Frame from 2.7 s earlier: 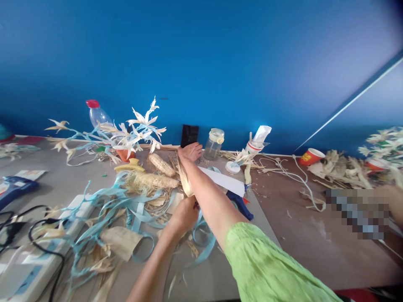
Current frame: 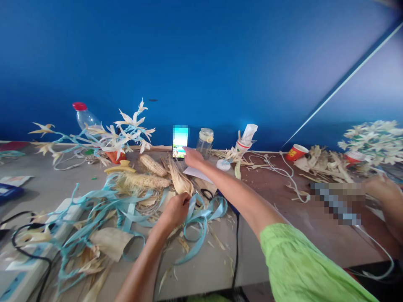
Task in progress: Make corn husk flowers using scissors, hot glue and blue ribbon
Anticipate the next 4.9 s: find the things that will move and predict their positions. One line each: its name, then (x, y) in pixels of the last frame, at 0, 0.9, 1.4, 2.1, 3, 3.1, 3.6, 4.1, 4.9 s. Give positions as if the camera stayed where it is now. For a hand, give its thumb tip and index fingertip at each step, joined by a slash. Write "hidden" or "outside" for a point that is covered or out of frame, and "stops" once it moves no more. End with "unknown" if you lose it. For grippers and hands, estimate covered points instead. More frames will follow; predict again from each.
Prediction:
right hand: (186, 155)/(181, 147) (189, 162)/(185, 150) (185, 157)/(180, 143) (184, 161)/(179, 153) (184, 162)/(180, 155) (184, 162)/(180, 155) (182, 156)/(176, 141) (189, 162)/(184, 152) (188, 158)/(184, 153)

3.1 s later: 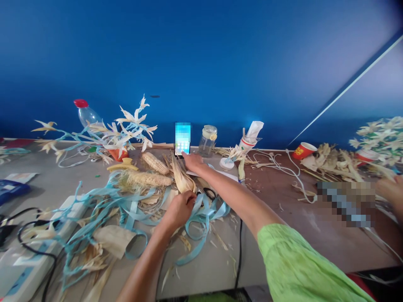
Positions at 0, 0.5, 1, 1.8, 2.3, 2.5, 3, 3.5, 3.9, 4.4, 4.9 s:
light blue ribbon strip: (199, 225) (199, 225) (199, 225) (199, 225) (199, 225) (199, 225) (199, 225) (200, 216) (204, 215) (202, 209) (201, 211)
left hand: (192, 200)/(197, 202) (191, 200)/(196, 202) (192, 199)/(196, 202) (192, 199)/(196, 201) (192, 190)/(192, 193) (196, 194)/(196, 192) (194, 191)/(189, 188) (190, 187)/(189, 186) (193, 187)/(193, 188) (188, 182)/(191, 181) (189, 186)/(192, 179)
right hand: (187, 160)/(182, 152) (184, 154)/(178, 138) (192, 159)/(187, 150) (191, 156)/(187, 150) (205, 181)/(199, 177) (200, 190)/(193, 177) (201, 192)/(194, 190) (204, 190)/(198, 187) (211, 185)/(206, 183) (212, 182)/(208, 175) (208, 192)/(202, 189)

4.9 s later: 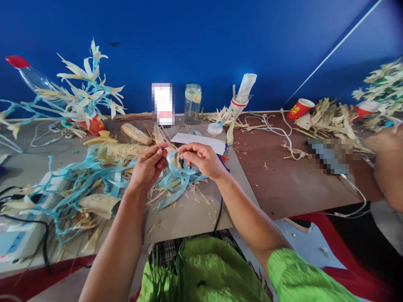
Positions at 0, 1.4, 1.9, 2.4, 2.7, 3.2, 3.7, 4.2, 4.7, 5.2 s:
light blue ribbon strip: (178, 174) (185, 196) (201, 195) (197, 192) (198, 196) (192, 188) (189, 184) (186, 181) (184, 182) (181, 182)
small corn husk piece: (166, 148) (160, 149) (161, 150) (163, 150) (163, 151) (163, 151) (171, 156) (170, 157) (172, 158) (170, 162)
left hand: (164, 152)/(168, 145) (161, 150)/(162, 150) (163, 151)/(163, 151) (163, 151)/(165, 151) (166, 151)/(166, 153) (165, 150)/(165, 153) (171, 154)/(174, 158) (169, 153)/(168, 158) (171, 154)/(171, 165) (163, 152)/(165, 164)
right hand: (182, 155)/(178, 153) (178, 178)/(178, 180) (194, 175)/(194, 175) (187, 176)/(185, 175) (179, 176)/(182, 172) (181, 167)/(181, 168) (182, 162)/(183, 164) (184, 155)/(185, 155) (178, 159)/(177, 162) (174, 159)/(180, 167)

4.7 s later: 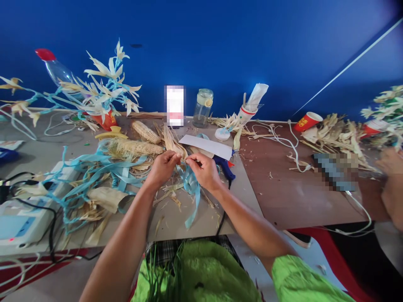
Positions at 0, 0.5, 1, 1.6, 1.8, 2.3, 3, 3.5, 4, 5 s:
small corn husk piece: (181, 159) (180, 162) (184, 158) (180, 160) (182, 156) (185, 159) (189, 161) stops
left hand: (180, 155)/(179, 165) (175, 152)/(175, 164) (185, 158)/(183, 156) (180, 153)/(177, 156) (183, 157)/(182, 158) (187, 160)/(185, 161) (193, 163)/(187, 163) (195, 170)/(191, 172) (190, 158)/(185, 160) (191, 168)/(188, 171)
right hand: (187, 160)/(186, 163) (184, 160)/(189, 168) (188, 160)/(190, 165) (188, 162)/(193, 149) (186, 164)/(185, 160) (191, 158)/(190, 164) (192, 157)/(195, 172) (195, 154)/(197, 169) (189, 159)/(194, 173) (200, 150)/(199, 161)

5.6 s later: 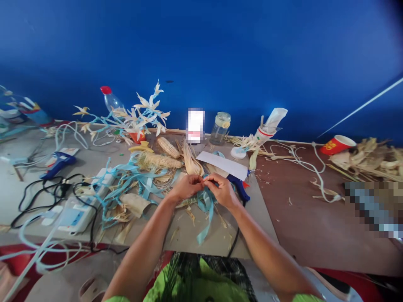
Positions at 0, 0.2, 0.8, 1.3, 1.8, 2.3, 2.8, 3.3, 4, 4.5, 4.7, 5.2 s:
small corn husk piece: (203, 180) (203, 180) (207, 179) (202, 176) (206, 172) (210, 173) (208, 175) stops
left hand: (206, 186)/(202, 188) (208, 186)/(203, 187) (211, 184)/(206, 180) (203, 174)/(200, 186) (199, 170)/(205, 171) (207, 181)/(210, 170) (209, 181)/(208, 174) (206, 178)/(203, 175) (209, 182)/(205, 181) (205, 178)/(206, 177) (205, 175)/(206, 177) (208, 179)/(203, 181)
right hand: (205, 181)/(202, 183) (206, 181)/(203, 184) (209, 176)/(208, 178) (208, 177)/(207, 181) (212, 173)/(212, 177) (214, 172)/(214, 177) (210, 174)/(212, 179) (210, 175)/(209, 176) (208, 179)/(207, 180) (213, 175)/(214, 176) (210, 176)/(210, 178) (211, 175)/(208, 176)

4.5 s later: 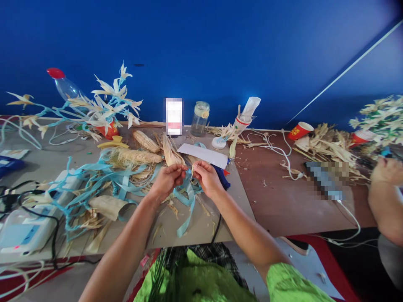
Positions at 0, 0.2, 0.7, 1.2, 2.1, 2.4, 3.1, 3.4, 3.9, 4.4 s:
left hand: (186, 170)/(187, 170) (185, 167)/(187, 170) (189, 172)/(184, 174) (182, 166)/(177, 170) (187, 171)/(183, 171) (185, 168)/(184, 166) (186, 168)/(181, 173) (186, 168)/(180, 173) (187, 169)/(181, 175) (181, 163)/(182, 177)
right hand: (194, 166)/(195, 168) (190, 169)/(191, 170) (192, 167)/(189, 169) (184, 176)/(185, 178) (186, 172)/(187, 174) (189, 171)/(190, 174) (186, 176)/(188, 166) (187, 180)/(188, 163) (188, 172)/(187, 174) (190, 171)/(188, 175)

